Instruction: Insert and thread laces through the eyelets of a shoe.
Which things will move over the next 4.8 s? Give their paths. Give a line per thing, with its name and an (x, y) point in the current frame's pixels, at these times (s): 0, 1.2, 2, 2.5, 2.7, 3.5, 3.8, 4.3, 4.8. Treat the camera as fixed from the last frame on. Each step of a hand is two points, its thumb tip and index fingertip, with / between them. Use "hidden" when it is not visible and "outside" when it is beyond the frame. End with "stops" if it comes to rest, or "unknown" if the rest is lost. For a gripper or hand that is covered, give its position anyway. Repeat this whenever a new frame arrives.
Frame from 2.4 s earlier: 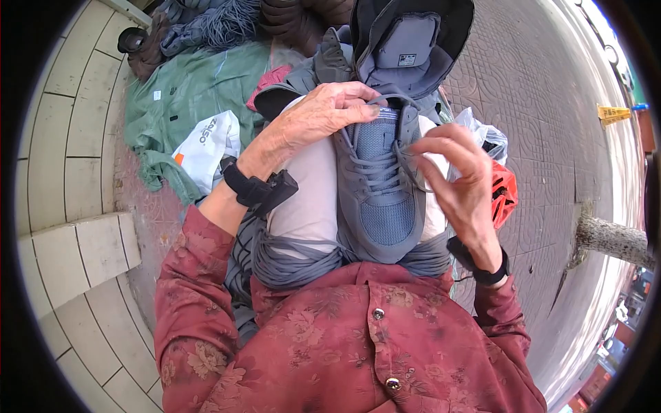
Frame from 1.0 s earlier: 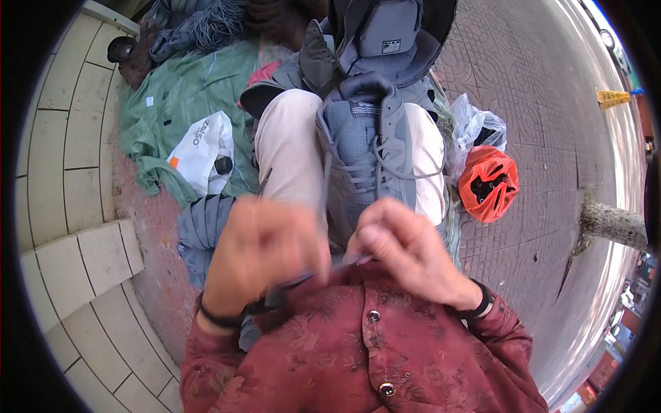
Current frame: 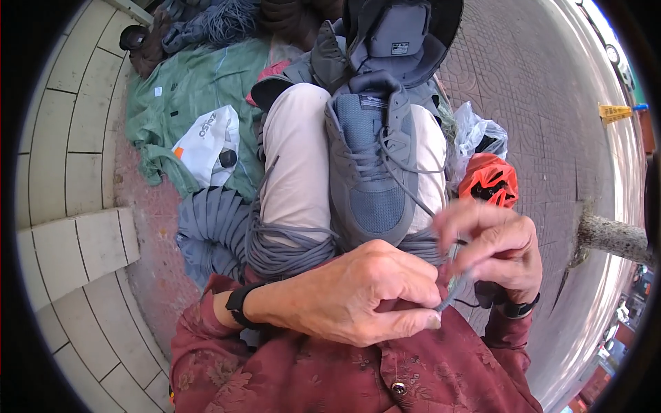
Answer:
gray shoelace: (390, 168) (381, 154) (371, 156) (386, 158) (386, 160) (374, 159) (372, 160) (373, 163) (392, 167)
left hand: (432, 325)/(429, 315) (368, 152)/(366, 138) (361, 129)/(359, 125) (362, 120)/(365, 114) (350, 132)/(355, 126) (326, 160)/(332, 153) (332, 166)/(338, 160) (327, 168)/(333, 163) (341, 174)/(345, 171)
right hand: (473, 279)/(459, 268) (396, 168)/(399, 157) (381, 147)/(383, 137) (468, 129)/(470, 122) (459, 148)/(466, 138) (402, 161)/(398, 152) (395, 159)/(391, 149) (396, 169)/(408, 157) (419, 226)/(449, 226)

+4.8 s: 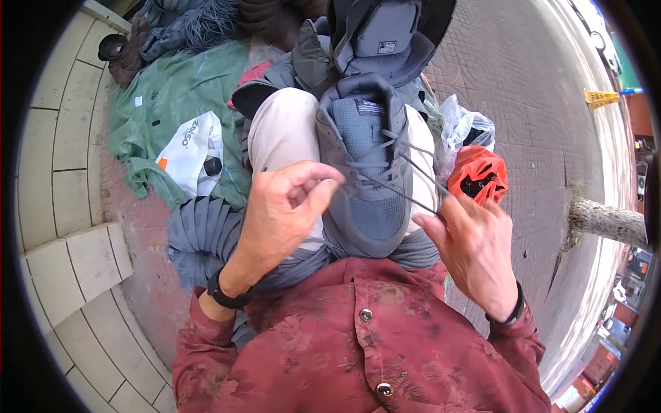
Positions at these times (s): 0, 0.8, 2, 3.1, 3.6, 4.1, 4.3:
gray sneaker upper: (365, 166) (365, 166) (360, 175) (349, 175) (361, 170) (361, 170) (360, 176)
gray shoelace: (382, 173) (384, 172) (370, 170) (352, 168) (352, 184) (351, 183) (354, 199)
left hand: (329, 184)/(334, 181) (414, 219)/(411, 232) outside (290, 101)/(294, 82) (319, 185)/(337, 214) (102, 325)/(113, 347) unknown
right hand: (413, 232)/(443, 230) (406, 315)/(404, 298) (392, 180)/(385, 168) (364, 195)/(370, 186) (334, 369)/(308, 362) (359, 302)/(347, 292) (385, 198)/(380, 194)

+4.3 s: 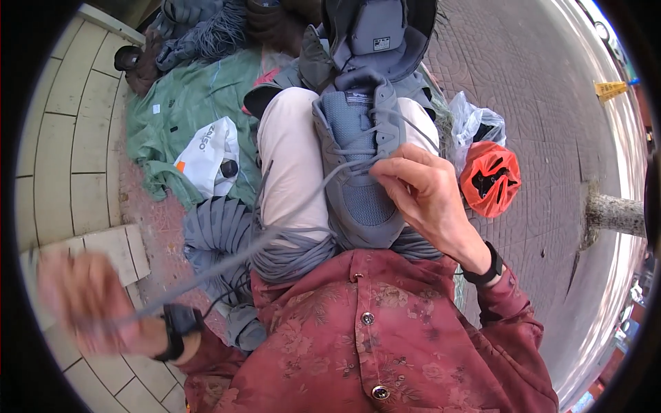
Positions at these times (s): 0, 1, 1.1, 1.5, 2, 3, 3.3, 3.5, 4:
gray shoelace: (346, 167) (371, 157) (372, 157) (363, 157) (355, 159) (261, 287) (274, 211) (289, 175) (332, 196)
left hand: (67, 300)/(62, 303) (361, 167)/(358, 159) (360, 165)/(357, 160) (352, 162)/(350, 161) (332, 183)/(337, 185) (184, 347)/(211, 318) (165, 244)/(174, 228) (187, 218)/(204, 230) (337, 207)/(338, 178)
right hand: (387, 182)/(382, 177) (384, 161)/(386, 153) (386, 163)/(389, 156) (378, 170)/(380, 163) (381, 188)/(383, 174) (313, 273)/(300, 258) (361, 208)/(347, 196) (395, 165)/(387, 162) (341, 203)/(342, 199)

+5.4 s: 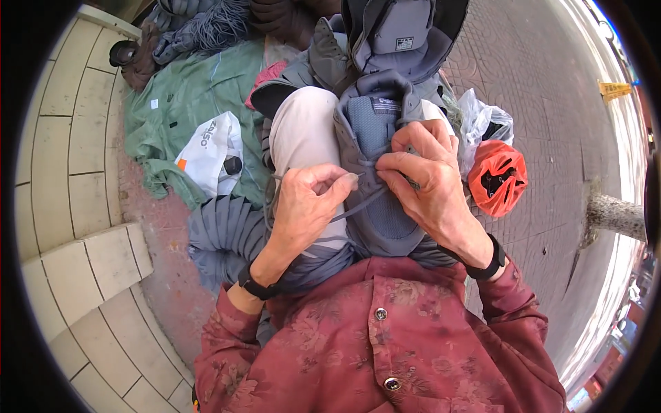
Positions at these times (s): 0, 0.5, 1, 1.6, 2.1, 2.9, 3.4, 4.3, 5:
gray sneaker upper: (374, 163) (371, 166) (370, 167) (372, 164) (386, 165) (382, 164) (386, 162) (411, 168) (387, 167)
gray shoelace: (365, 171) (361, 171) (359, 171) (362, 172) (383, 167) (379, 173) (388, 163) (414, 158) (385, 166)
left hand: (351, 178)/(349, 183) (350, 174)/(344, 176) (350, 173)/(341, 180) (351, 175)/(347, 176) (356, 192)/(355, 180) (355, 188)/(354, 181) (351, 205)/(354, 196) (369, 166)/(375, 153) (369, 169)/(364, 154)
right hand: (389, 177)/(387, 164) (384, 177)/(379, 166) (383, 173)/(381, 170) (380, 179)/(387, 174) (436, 153)/(433, 143) (402, 168)/(405, 159) (558, 49)/(559, 51) (627, 90)/(616, 77) (405, 175)/(408, 170)

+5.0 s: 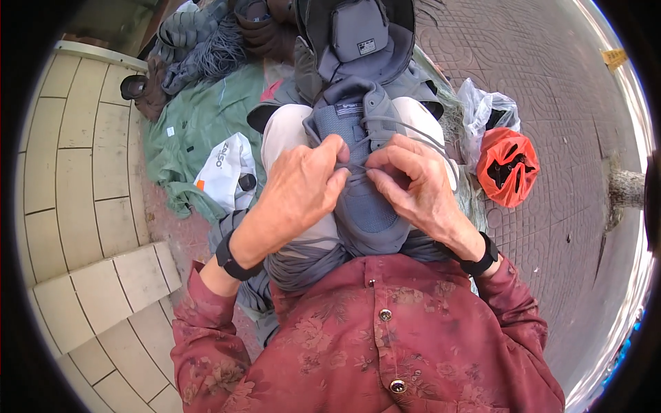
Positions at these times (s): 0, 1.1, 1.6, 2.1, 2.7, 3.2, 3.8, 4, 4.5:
gray sneaker upper: (358, 168) (353, 179) (356, 164) (356, 161) (354, 167) (357, 174) (368, 166) (369, 164) (375, 164)
gray shoelace: (357, 168) (353, 171) (355, 151) (358, 149) (349, 154) (360, 162) (375, 158) (376, 157) (370, 157)
left hand: (344, 172)/(338, 160) (345, 171)/(344, 170) (348, 157)/(348, 152) (351, 153)/(354, 145) (281, 87)/(281, 77) (279, 55)/(286, 44) (349, 168)/(344, 165) (350, 163)/(342, 162) (353, 156)/(361, 150)
right hand: (377, 174)/(380, 168) (362, 177)/(362, 170) (363, 172)/(361, 159) (358, 170)/(359, 157) (374, 167)/(378, 157) (495, 27)/(471, 26) (578, 77)/(568, 69) (575, 93)/(568, 87) (502, 126)/(494, 122)

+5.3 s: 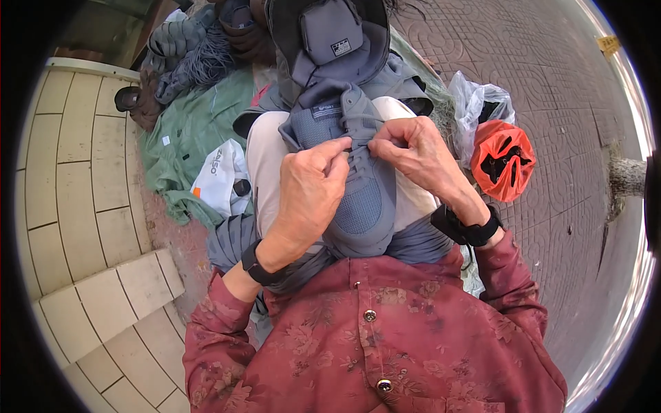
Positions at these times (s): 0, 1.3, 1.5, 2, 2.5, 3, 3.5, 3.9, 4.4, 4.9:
gray sneaker upper: (357, 171) (355, 175) (355, 176) (356, 178) (341, 174) stops
gray shoelace: (359, 151) (354, 153) (355, 153) (351, 149) (331, 162) (329, 155) (339, 155) (351, 159) (330, 162) (311, 164)
left hand: (342, 157)/(345, 145) (337, 152)/(338, 144) (339, 153)/(340, 147) (343, 148)/(336, 147) (280, 153)/(280, 148) (183, 161)/(182, 159) (132, 199)/(132, 201) (127, 206)/(124, 203) (285, 185)/(283, 164) (270, 173)/(278, 196)
right hand: (374, 147)/(377, 149) (368, 150)/(371, 146) (368, 151)/(371, 145) (368, 164)/(363, 147) (366, 165)/(364, 153) (370, 161)/(371, 153) (372, 157)/(365, 146) (382, 143)/(378, 140) (388, 154)/(386, 151) (337, 156)/(322, 143)

